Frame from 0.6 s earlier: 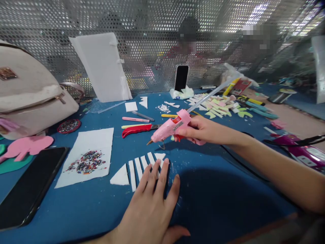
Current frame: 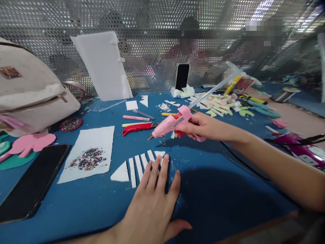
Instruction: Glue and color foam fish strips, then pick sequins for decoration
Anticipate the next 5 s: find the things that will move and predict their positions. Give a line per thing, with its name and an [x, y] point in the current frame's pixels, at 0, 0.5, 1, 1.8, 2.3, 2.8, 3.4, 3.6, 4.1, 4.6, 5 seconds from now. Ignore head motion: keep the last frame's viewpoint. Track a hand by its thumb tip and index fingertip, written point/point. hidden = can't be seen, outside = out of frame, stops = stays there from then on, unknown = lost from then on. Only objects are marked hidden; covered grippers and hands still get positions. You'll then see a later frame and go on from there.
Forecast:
pink hot glue gun: [175, 123] [175, 122] [175, 122] [175, 119] [181, 106] [181, 105] [182, 104] [181, 104] stops
white foam strip: [152, 158] [152, 158] [152, 158] [152, 158] [155, 164] [156, 166] [155, 161] stops
left hand: [191, 228]/[179, 173] [191, 225]/[197, 205] [183, 234]/[175, 182] [162, 177]/[157, 148] [159, 170]/[155, 139] [158, 171]/[156, 142] [176, 210]/[166, 175] [177, 207]/[167, 169] [179, 197]/[166, 163] [180, 196]/[167, 163] [187, 203]/[170, 162]
right hand: [177, 129]/[180, 137] [177, 127]/[181, 137] [177, 126]/[179, 136] [175, 121]/[178, 132] [181, 105]/[179, 120] [182, 105]/[179, 120] [183, 105]/[178, 119] [183, 104]/[178, 119] [182, 106]/[179, 120] stops

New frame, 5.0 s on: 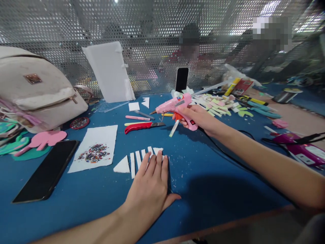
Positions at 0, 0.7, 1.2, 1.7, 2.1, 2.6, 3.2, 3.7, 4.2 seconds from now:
pink hot glue gun: [176, 106] [176, 108] [176, 108] [175, 108] [175, 109] [176, 108] [176, 107] [178, 105] [205, 99]
white foam strip: [151, 152] [151, 152] [151, 152] [149, 157] [151, 161] [152, 158] [153, 162] stops
left hand: [181, 195]/[167, 157] [180, 214]/[170, 170] [182, 211]/[169, 168] [182, 209]/[170, 165] [154, 169]/[148, 136] [154, 165]/[152, 132] [163, 177]/[162, 165] [154, 158]/[163, 159] [159, 150]/[159, 150]
right hand: [176, 107]/[175, 120] [175, 108]/[173, 121] [175, 109]/[173, 121] [175, 109]/[173, 122] [175, 108]/[173, 121] [175, 109]/[174, 121] [176, 108]/[174, 121] [177, 105]/[178, 119] [204, 99]/[197, 113]

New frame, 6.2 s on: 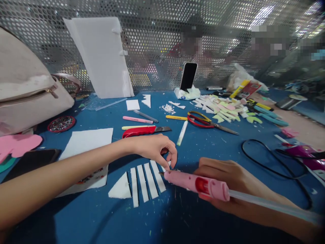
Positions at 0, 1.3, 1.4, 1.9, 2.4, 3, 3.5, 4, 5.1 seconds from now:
pink hot glue gun: [198, 184] [195, 177] [195, 177] [194, 177] [194, 177] [195, 177] stops
right hand: [199, 188]/[204, 191] [195, 184]/[206, 188] [195, 185]/[206, 187] [195, 184]/[206, 187] [194, 184]/[206, 187] [196, 185]/[209, 187] [198, 183]/[211, 186] [197, 182]/[210, 186] [195, 182]/[206, 185]

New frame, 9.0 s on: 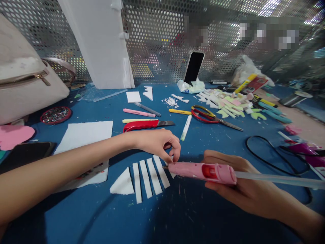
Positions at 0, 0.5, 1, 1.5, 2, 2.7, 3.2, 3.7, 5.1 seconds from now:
pink hot glue gun: [203, 172] [202, 173] [204, 177] [204, 172] [205, 178] [212, 184] [218, 189] [225, 168] [238, 133]
left hand: [173, 164]/[174, 165] [173, 163]/[174, 165] [175, 167]/[174, 165] [174, 165]/[174, 165] [176, 168]/[174, 165] [175, 168]/[175, 165] [176, 167]/[175, 165] [174, 168]/[174, 166] [164, 198]/[160, 198]
right hand: [205, 179]/[216, 183] [203, 180]/[214, 184] [204, 183]/[216, 187] [204, 179]/[216, 183] [205, 186]/[217, 188] unknown

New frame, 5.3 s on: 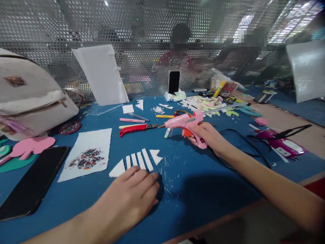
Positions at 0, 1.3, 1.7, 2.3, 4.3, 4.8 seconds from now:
pink hot glue gun: [187, 124] [173, 134] [172, 136] [171, 136] hidden [173, 134]
left hand: [156, 193]/[159, 185] [168, 198]/[163, 174] [165, 201]/[164, 174] stops
right hand: [187, 124]/[185, 138] [175, 140]/[172, 146] [173, 141]/[172, 148] [172, 141]/[172, 148] unknown

